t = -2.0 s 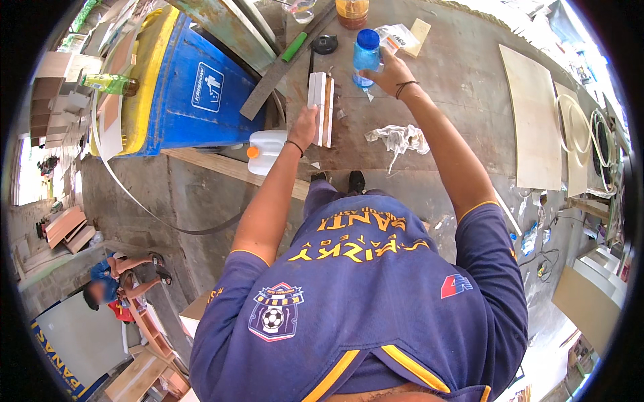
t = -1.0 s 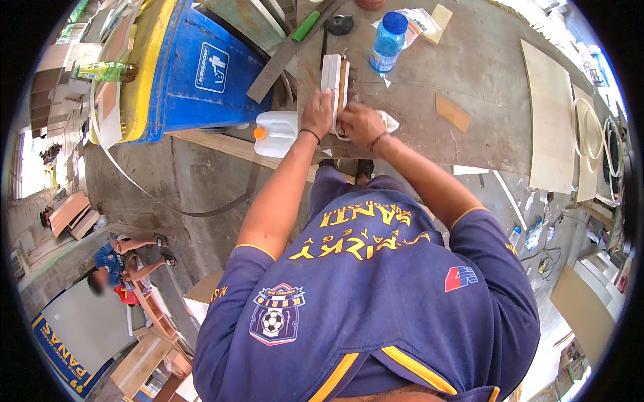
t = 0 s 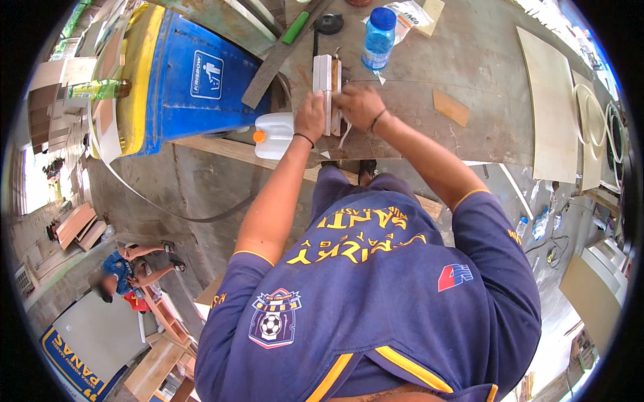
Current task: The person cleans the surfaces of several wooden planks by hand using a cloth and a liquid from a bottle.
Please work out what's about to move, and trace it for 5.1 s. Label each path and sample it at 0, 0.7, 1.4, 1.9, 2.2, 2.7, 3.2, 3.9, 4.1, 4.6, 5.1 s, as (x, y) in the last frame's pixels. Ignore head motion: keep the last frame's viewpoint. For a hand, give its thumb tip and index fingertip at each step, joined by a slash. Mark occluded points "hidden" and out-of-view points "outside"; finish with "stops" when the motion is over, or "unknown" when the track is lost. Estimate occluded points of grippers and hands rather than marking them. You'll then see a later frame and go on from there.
stack of white wooden planks: (327, 92) (325, 95) (328, 93) (331, 92) (328, 93) (329, 91) (326, 91) (293, 67) (271, 64) (246, 77) (236, 95)
white cloth rag: (345, 125) (344, 121) (343, 116) (347, 99) (345, 112) (366, 122) (359, 131) (390, 159) (383, 158) (337, 42) (332, 42)
left hand: (321, 95)/(318, 97) (317, 96)/(316, 99) (320, 96)/(318, 100) (323, 92)/(322, 97) (323, 96)/(319, 96) (321, 93)/(320, 96) (321, 98)/(318, 94) (290, 83)/(299, 75) (266, 83)/(283, 71) (229, 99)/(250, 79) (217, 118)/(257, 88)
right hand: (343, 112)/(336, 105) (341, 102)/(332, 94) (341, 91)/(334, 83) (343, 80)/(338, 70) (342, 88)/(338, 81) (344, 119)/(338, 110) (341, 128)/(336, 121) (391, 150)/(387, 145) (386, 147)/(387, 143) (338, 33)/(341, 20) (245, 156)/(268, 78)

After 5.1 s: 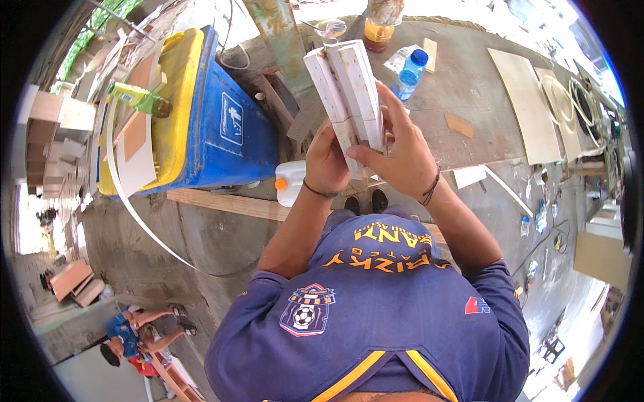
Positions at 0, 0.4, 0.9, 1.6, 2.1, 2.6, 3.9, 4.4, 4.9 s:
stack of white wooden planks: (345, 100) (395, 108) (493, 163) (532, 181) (558, 153) (571, 147) (577, 133) stops
left hand: (325, 118)/(354, 100) (370, 138)/(386, 119) (477, 162)/(480, 160) (531, 174)/(524, 173) (558, 150)/(548, 146) (571, 144)/(564, 137) (567, 127)/(563, 121) (558, 157)/(554, 159) (556, 176)/(553, 178)
right hand: (355, 152)/(377, 88) (387, 157)/(414, 110) (490, 207)/(511, 187) (516, 274)/(521, 270) (479, 264)/(479, 263) (510, 263)/(507, 263) (603, 162)/(601, 160) (614, 143)/(613, 141) (603, 128)/(601, 126)

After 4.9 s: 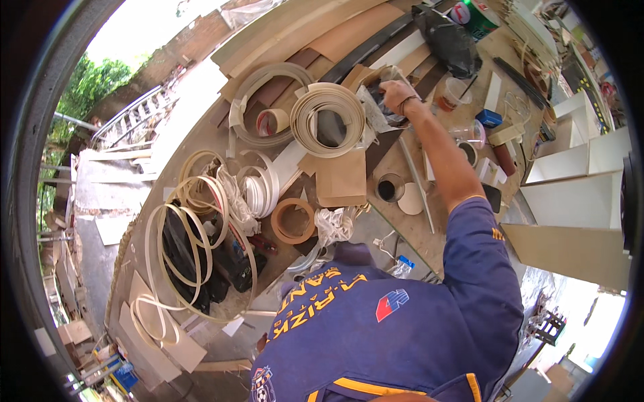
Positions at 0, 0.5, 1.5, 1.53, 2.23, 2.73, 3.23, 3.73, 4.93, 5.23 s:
left hand: (262, 331)/(262, 331) (276, 331)/(276, 332) (286, 322)/(289, 327) (286, 323)/(290, 328) (271, 329)/(272, 328) (262, 330)/(264, 327) (258, 336)/(261, 333) (283, 356)/(285, 352) (281, 350)/(284, 346) (283, 350)/(285, 346)
right hand: (386, 91)/(381, 88) (389, 95)/(384, 93) (390, 80)/(389, 76) (392, 79)/(392, 76) (401, 59)/(395, 63) (387, 59)/(375, 51) (198, 264)/(192, 255) (194, 315)/(196, 311) (199, 307)/(198, 306) (202, 308)/(202, 307)

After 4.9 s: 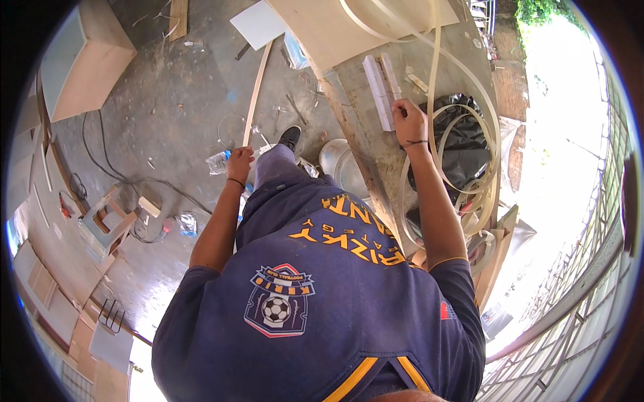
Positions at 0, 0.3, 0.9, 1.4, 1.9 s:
left hand: (248, 149)/(250, 148) (248, 150)/(250, 150) (246, 151)/(249, 151) (241, 145)/(243, 145) (269, 121)/(265, 119)
right hand: (396, 109)/(395, 106) (393, 112)/(392, 110) (392, 106)/(389, 103) (405, 106)/(401, 104) (467, 273)/(472, 269)

